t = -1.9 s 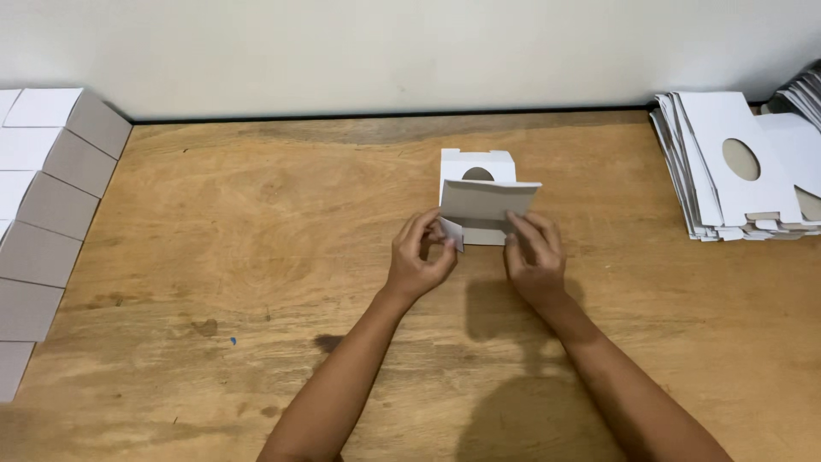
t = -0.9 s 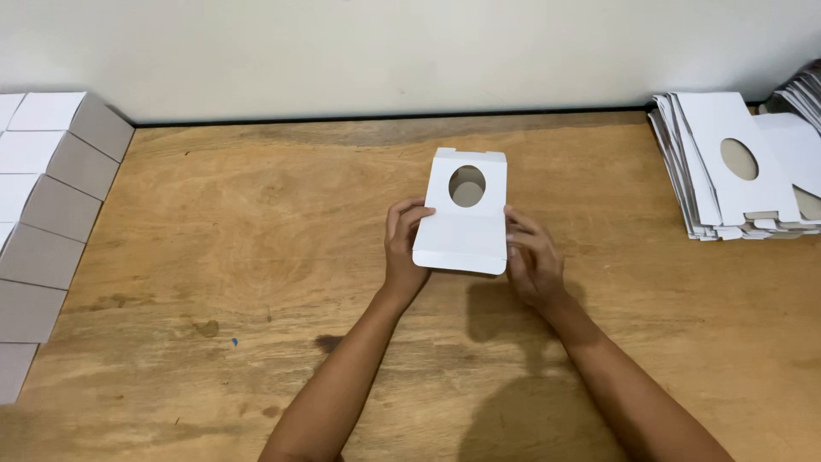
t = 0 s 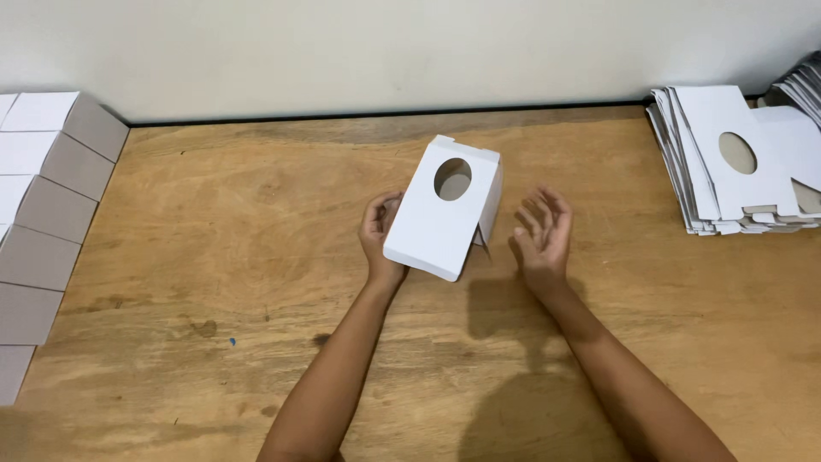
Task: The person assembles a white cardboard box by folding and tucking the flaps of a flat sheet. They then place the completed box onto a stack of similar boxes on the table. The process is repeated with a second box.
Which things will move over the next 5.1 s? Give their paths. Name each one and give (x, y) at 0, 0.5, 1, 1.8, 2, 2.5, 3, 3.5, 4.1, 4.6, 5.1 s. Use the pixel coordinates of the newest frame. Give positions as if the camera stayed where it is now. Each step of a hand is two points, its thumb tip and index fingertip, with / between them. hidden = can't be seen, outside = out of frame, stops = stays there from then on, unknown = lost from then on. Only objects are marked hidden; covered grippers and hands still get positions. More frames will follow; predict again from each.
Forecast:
white cardboard box with oval window: (448, 205) (495, 239) (517, 184) (445, 187) (444, 185) (462, 188) (454, 186) (448, 193) stops
left hand: (394, 202)/(394, 195) (415, 209)/(414, 196) (443, 230)/(424, 206) (453, 242)/(412, 195) (453, 246)/(410, 196) (438, 243)/(427, 197) (453, 234)/(420, 206) (448, 236)/(428, 210) (461, 243)/(450, 217) (457, 250)/(435, 200) (456, 251)/(438, 206)
right hand: (515, 226)/(547, 190) (550, 210)/(512, 189) (520, 225)/(564, 191) (498, 233)/(509, 233) (486, 237)/(488, 230) (476, 248)/(497, 216) (470, 249)/(499, 216) (493, 239)/(486, 246) (494, 254)/(493, 241) (490, 243)/(498, 243) (484, 237)/(498, 240)

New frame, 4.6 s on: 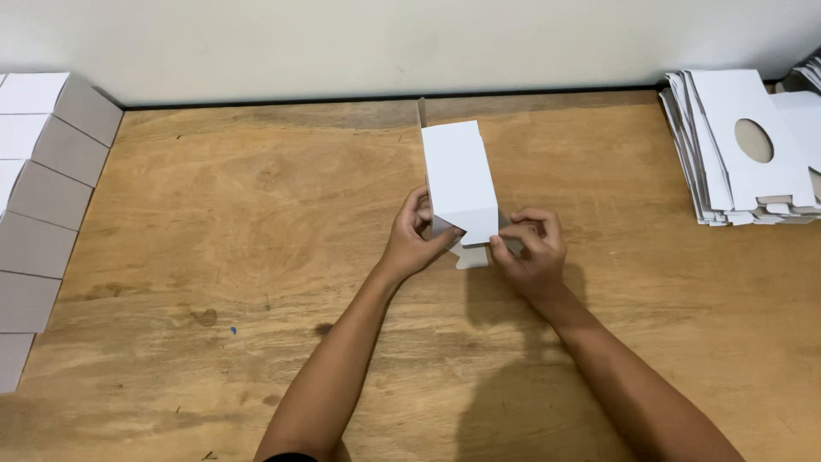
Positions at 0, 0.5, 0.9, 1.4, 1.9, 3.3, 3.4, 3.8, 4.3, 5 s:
left hand: (461, 238)/(439, 187) (459, 240)/(441, 193) (460, 242)/(441, 193) (461, 243)/(442, 194) (462, 244)/(444, 195) (459, 241)/(440, 193) (460, 241)/(441, 192) (461, 244)/(443, 194) (461, 238)/(451, 210) (460, 237)/(448, 210)

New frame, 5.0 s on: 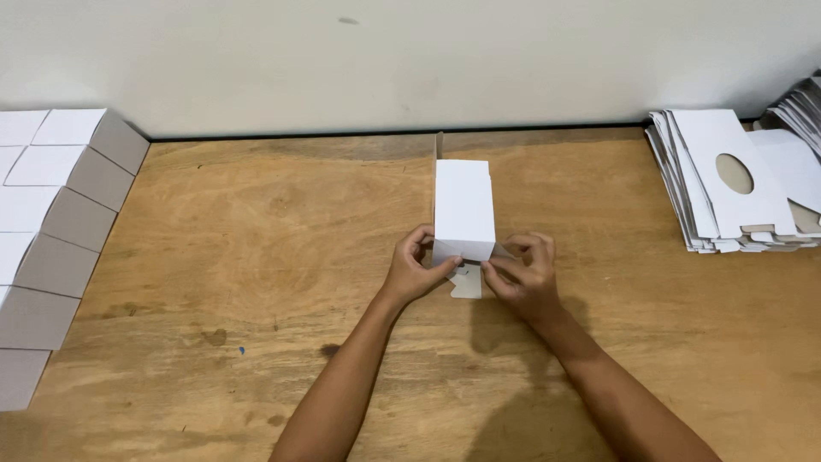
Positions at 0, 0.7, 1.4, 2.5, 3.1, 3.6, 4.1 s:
white cardboard box with oval window: (463, 214) (464, 212) (445, 208) (459, 236) (453, 228) (457, 220) (458, 223)
left hand: (461, 261)/(450, 236) (459, 261)/(450, 236) (444, 244)/(431, 221) (464, 291)/(452, 281) (456, 275)/(445, 275) (457, 265)/(448, 266) (460, 272)/(450, 272)
right hand: (483, 259)/(493, 265) (485, 266)/(492, 268) (474, 277)/(474, 270) (486, 297)/(487, 296) (477, 278)/(479, 278) (484, 269)/(480, 270) (487, 267)/(483, 268)

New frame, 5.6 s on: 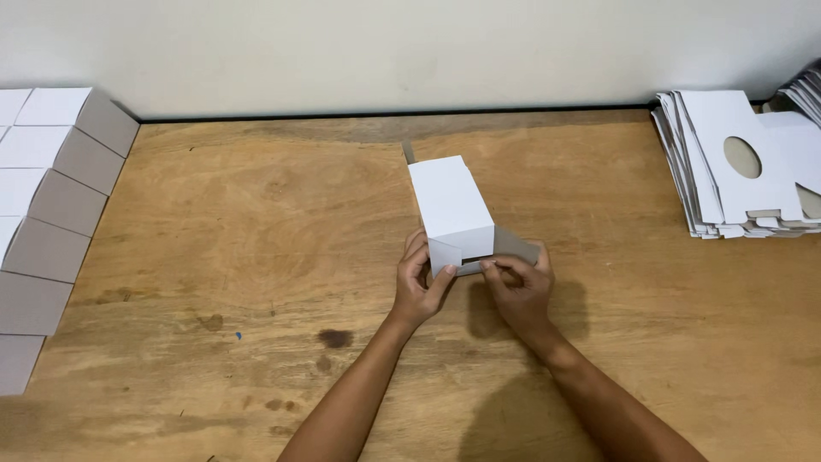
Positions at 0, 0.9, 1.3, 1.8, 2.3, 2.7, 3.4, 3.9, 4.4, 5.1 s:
right hand: (482, 258)/(490, 261) (484, 261)/(490, 265) (483, 262)/(490, 268) (490, 263)/(484, 263) (486, 262)/(487, 260) (489, 260)/(488, 251) (470, 282)/(484, 256) (459, 293)/(490, 258) (462, 280)/(491, 257) (465, 278)/(496, 261)

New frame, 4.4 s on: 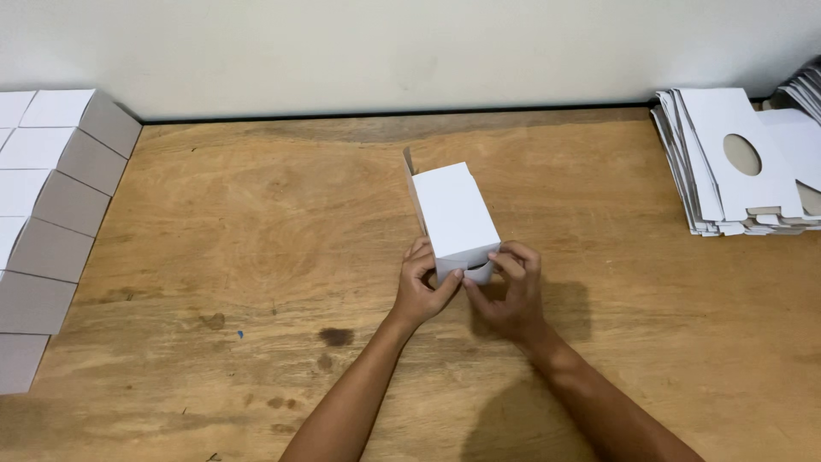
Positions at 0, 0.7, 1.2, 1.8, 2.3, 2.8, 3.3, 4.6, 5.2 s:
white cardboard box with oval window: (457, 221) (456, 222) (453, 221) (460, 221) (461, 220) (460, 219) (456, 217) (477, 280) (478, 286)
left hand: (463, 270)/(458, 270) (461, 270)/(458, 268) (461, 271)/(457, 265) (455, 255)/(457, 258) (455, 258)/(450, 251) (469, 272)/(457, 252) (471, 273)/(458, 252) (453, 313)/(437, 252) (451, 328)/(459, 280)
right hand: (463, 279)/(492, 255) (466, 276)/(497, 259) (467, 275)/(510, 246) (470, 277)/(506, 235) (470, 275)/(504, 239) (472, 269)/(508, 231) (467, 276)/(521, 216) (479, 330)/(529, 250) (479, 328)/(497, 278)

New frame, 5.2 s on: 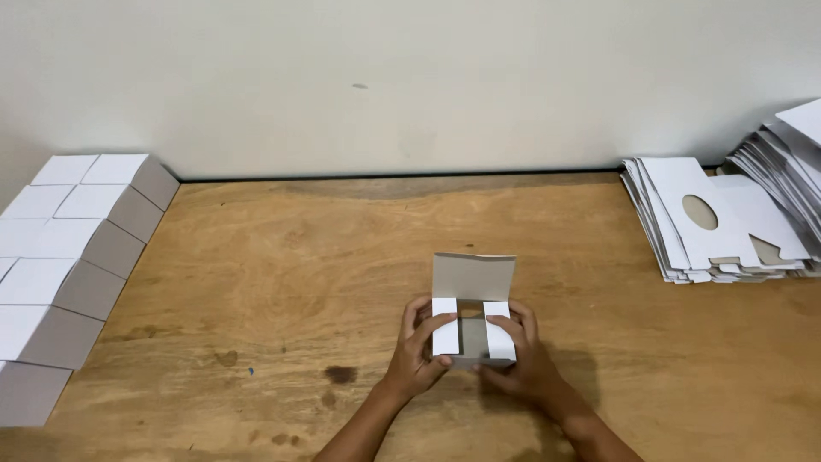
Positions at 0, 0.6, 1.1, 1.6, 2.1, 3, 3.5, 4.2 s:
white cardboard box with oval window: (472, 323) (474, 331) (479, 336) (476, 324) (477, 324) (491, 346) (488, 357) (482, 343)
left hand: (448, 358)/(455, 316) (444, 362)/(456, 321) (448, 354)/(454, 322) (446, 358)/(445, 324) (447, 354)/(448, 314) (476, 388)/(456, 308) (476, 391)/(452, 312) (480, 398)/(462, 316)
right hand: (475, 367)/(490, 318) (504, 352)/(495, 321) (501, 349)/(498, 317) (499, 343)/(514, 324) (510, 342)/(514, 321) (525, 311)/(515, 300) (505, 324)/(504, 336) (520, 318)/(519, 295)

